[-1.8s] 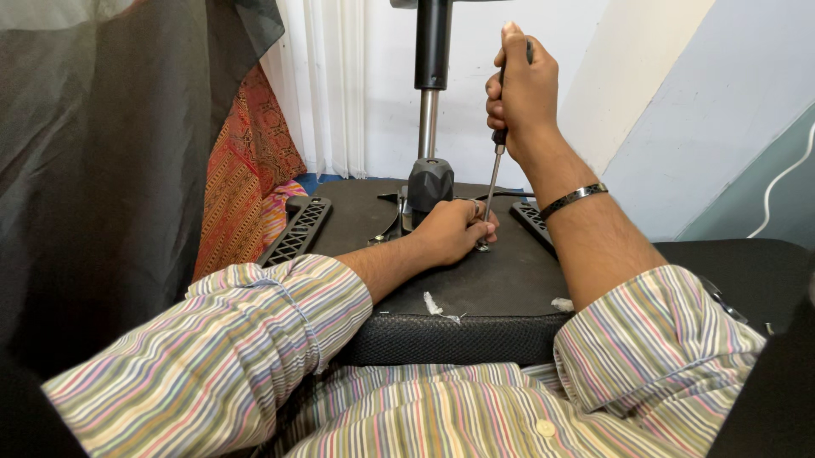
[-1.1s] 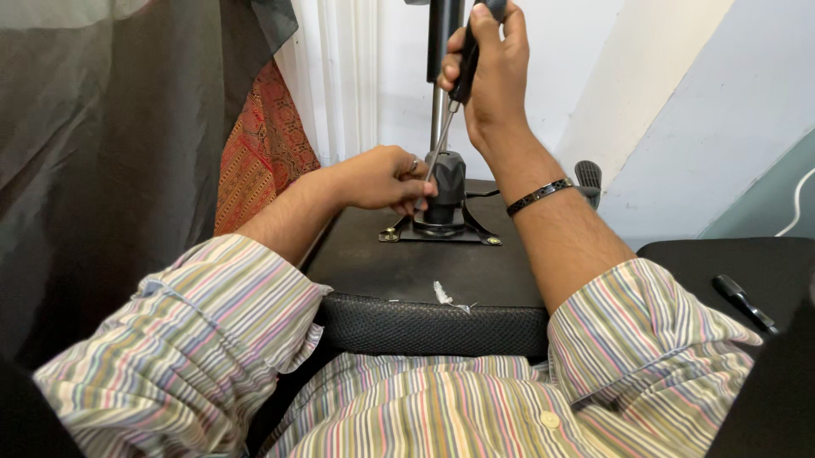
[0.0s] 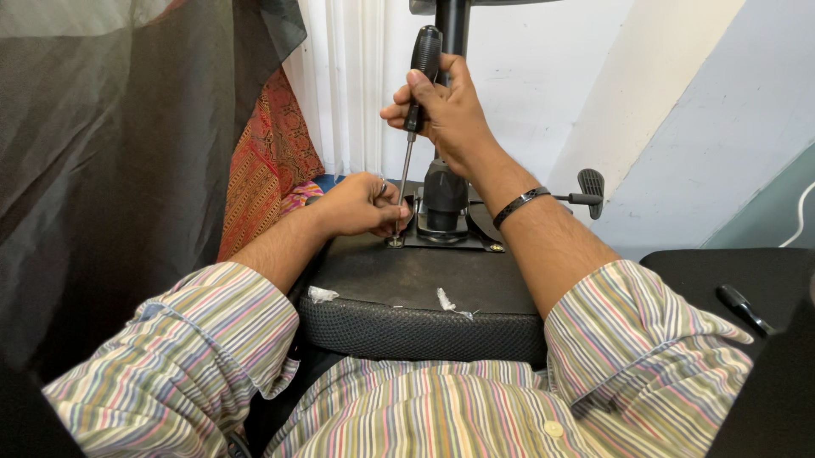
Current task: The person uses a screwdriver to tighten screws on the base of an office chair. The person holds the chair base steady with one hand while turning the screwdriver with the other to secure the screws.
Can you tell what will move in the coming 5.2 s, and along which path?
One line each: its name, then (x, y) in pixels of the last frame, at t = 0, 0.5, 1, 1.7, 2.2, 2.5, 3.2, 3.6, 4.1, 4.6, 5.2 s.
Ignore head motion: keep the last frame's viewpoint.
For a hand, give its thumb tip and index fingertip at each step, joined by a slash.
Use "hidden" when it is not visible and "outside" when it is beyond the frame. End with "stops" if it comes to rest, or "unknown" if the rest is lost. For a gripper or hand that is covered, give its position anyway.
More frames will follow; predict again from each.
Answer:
black-handled screwdriver: (414, 118) (410, 117) (507, 108) (514, 188) (518, 181) (519, 174) (523, 111) (454, 102) (437, 111) stops
black office chair: (439, 257) (439, 257) (439, 257) (441, 251) (438, 243) (440, 241) (455, 252) stops
small metal screw: (396, 240) (396, 240) (396, 240) (396, 240) (396, 240) (396, 240) (396, 240) (396, 240) (413, 237) stops
left hand: (408, 212)/(397, 223) (404, 212)/(409, 216) (376, 182)/(355, 172) (356, 192)/(336, 180) (353, 177)/(335, 170) (353, 175)/(336, 168) (423, 173)/(412, 187) (432, 193)/(434, 202) (426, 202)/(427, 211) (422, 206)/(429, 211) (419, 212)/(424, 210)
right hand: (413, 69)/(421, 63) (398, 75)/(424, 56) (496, 131)/(511, 131) (502, 208)/(537, 213) (506, 199)/(530, 205) (505, 194)/(530, 201) (527, 33)/(497, 64) (468, 21)/(460, 43) (464, 24)/(448, 11) (464, 19)/(437, 20) (458, 12)/(435, 13)

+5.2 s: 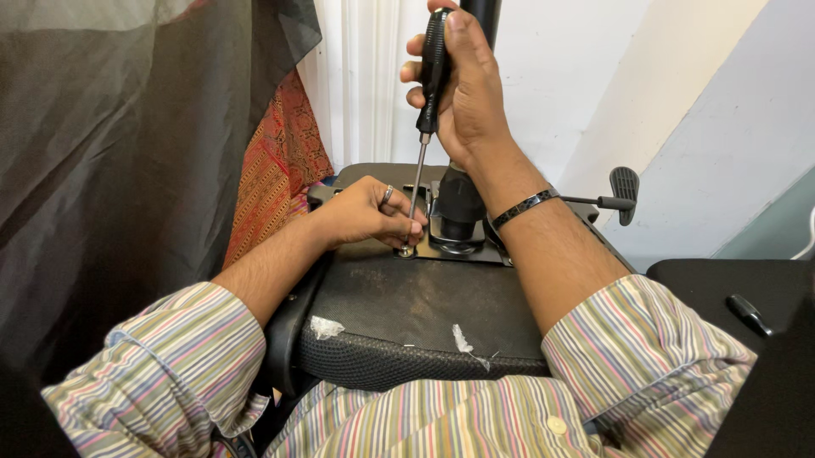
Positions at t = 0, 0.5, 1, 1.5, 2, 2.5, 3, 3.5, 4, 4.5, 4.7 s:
left hand: (415, 226)/(421, 225) (419, 227)/(418, 232) (419, 225)/(418, 231) (415, 229)/(421, 224) (417, 228)/(428, 220) (414, 234)/(417, 232) (417, 236)/(413, 230) (420, 236)/(409, 232) (415, 240)/(414, 233) stops
right hand: (458, 16)/(434, 16) (451, 24)/(458, 14) (425, 34)/(441, 19) (441, 28)/(444, 25) (462, 37)/(435, 20) (446, 33)/(454, 29) (468, 35)/(442, 13) (465, 27)/(445, 14) (457, 46)/(449, 15) (453, 44)/(444, 15) (417, 62)/(442, 14)

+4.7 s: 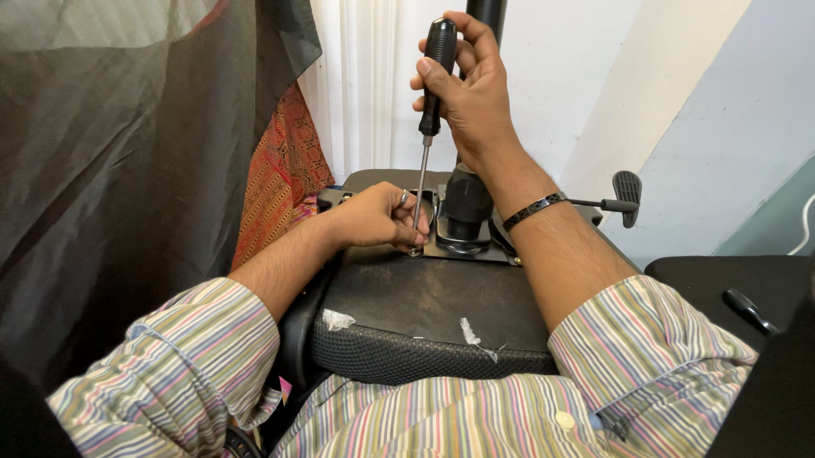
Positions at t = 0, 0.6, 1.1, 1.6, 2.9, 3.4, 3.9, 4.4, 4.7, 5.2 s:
black-handled screwdriver: (430, 122) (441, 120) (442, 122) (442, 124) (449, 130) stops
left hand: (422, 241)/(421, 234) (422, 240)/(428, 227) (430, 226)/(437, 228) (425, 229)/(434, 231) (428, 233)/(428, 239) (422, 237)/(428, 233) (421, 236)/(426, 237) (421, 242)/(425, 238) stops
right hand: (421, 62)/(445, 16) (449, 57)/(461, 9) (439, 56)/(466, 9) (453, 64)/(468, 18) (489, 27)/(463, 28) (492, 30)/(452, 24) (468, 32)/(439, 28) (474, 31)/(443, 29) (449, 39)/(454, 29) (483, 51)/(459, 33)

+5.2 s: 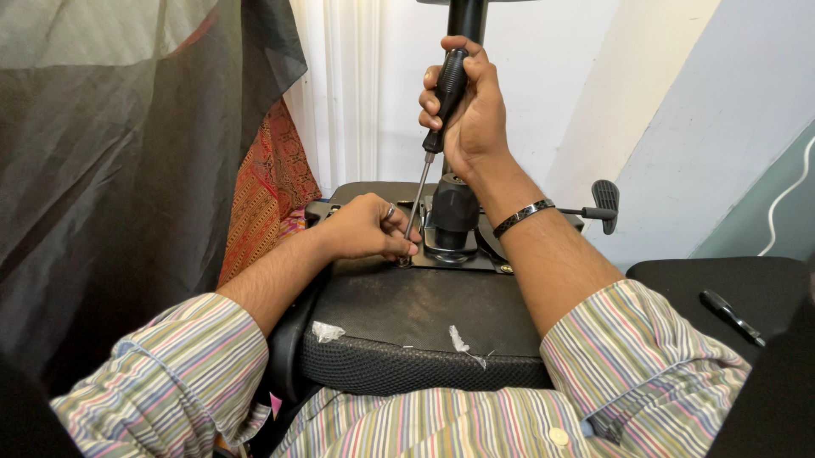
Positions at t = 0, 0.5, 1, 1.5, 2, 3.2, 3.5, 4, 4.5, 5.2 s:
right hand: (469, 60)/(445, 43) (451, 61)/(435, 36) (427, 58)/(439, 37) (455, 42)/(430, 33) (437, 49)/(429, 35) (442, 50)/(420, 46) (414, 64)/(432, 45) (419, 60)/(430, 54) (443, 59)/(439, 56) (459, 49)/(418, 50)

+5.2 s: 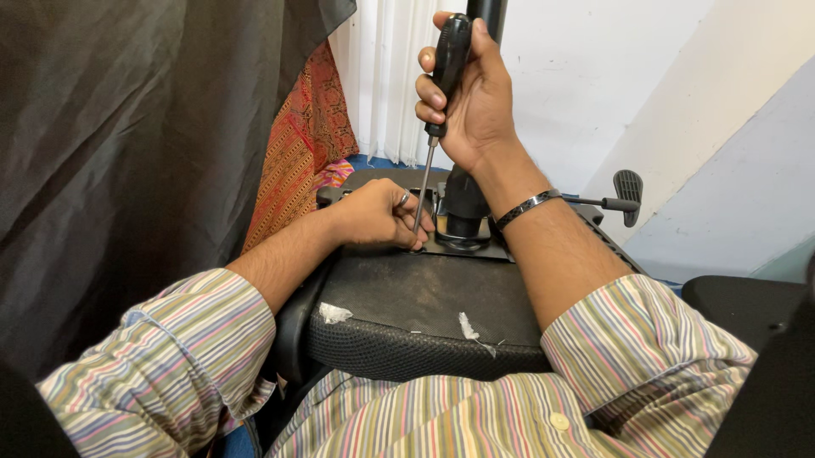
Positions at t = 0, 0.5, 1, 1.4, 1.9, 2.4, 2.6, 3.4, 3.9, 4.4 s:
black-handled screwdriver: (437, 127) (437, 127) (444, 133) (440, 124) (439, 127) (426, 121) (422, 119) (387, 109) (374, 111) (375, 115)
small metal screw: (414, 248) (402, 247) (403, 249) (407, 249) (407, 249) (401, 245) (396, 245) (387, 256) (386, 254) (392, 259)
left hand: (414, 245)/(424, 232) (409, 243)/(419, 232) (411, 244)/(417, 230) (411, 245)/(421, 232) (418, 242)/(417, 234) (431, 87)/(416, 72) (433, 82)/(412, 27) (395, 47)/(376, 4) (378, 54)/(354, 11) (383, 72)/(349, 30)
right hand: (481, 24)/(438, 22) (484, 29)/(437, 31) (491, 37)/(453, 47) (451, 38)/(455, 21) (457, 32)/(454, 36) (451, 40)/(435, 26) (464, 50)/(423, 58) (450, 126)/(443, 142) (450, 125)/(444, 142) (447, 123)/(452, 148)

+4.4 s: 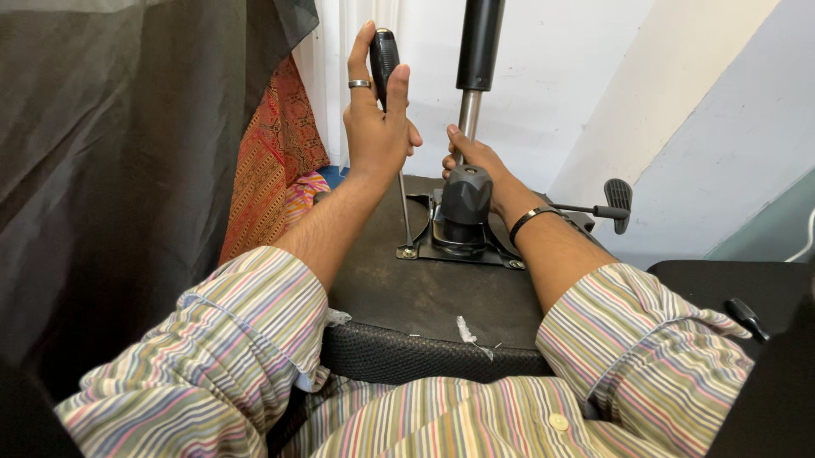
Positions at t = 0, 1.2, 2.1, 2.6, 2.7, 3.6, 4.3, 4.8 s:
black-handled screwdriver: (391, 114) (407, 122) (392, 119) (394, 116) (400, 118) (385, 119) (379, 119) (388, 121)
left hand: (401, 74)/(367, 35) (385, 63)/(407, 89) (396, 69)/(393, 96) (399, 74)/(396, 103) (381, 72)/(412, 107) (367, 74)/(396, 107) (342, 77)/(393, 96) (361, 82)/(407, 98)

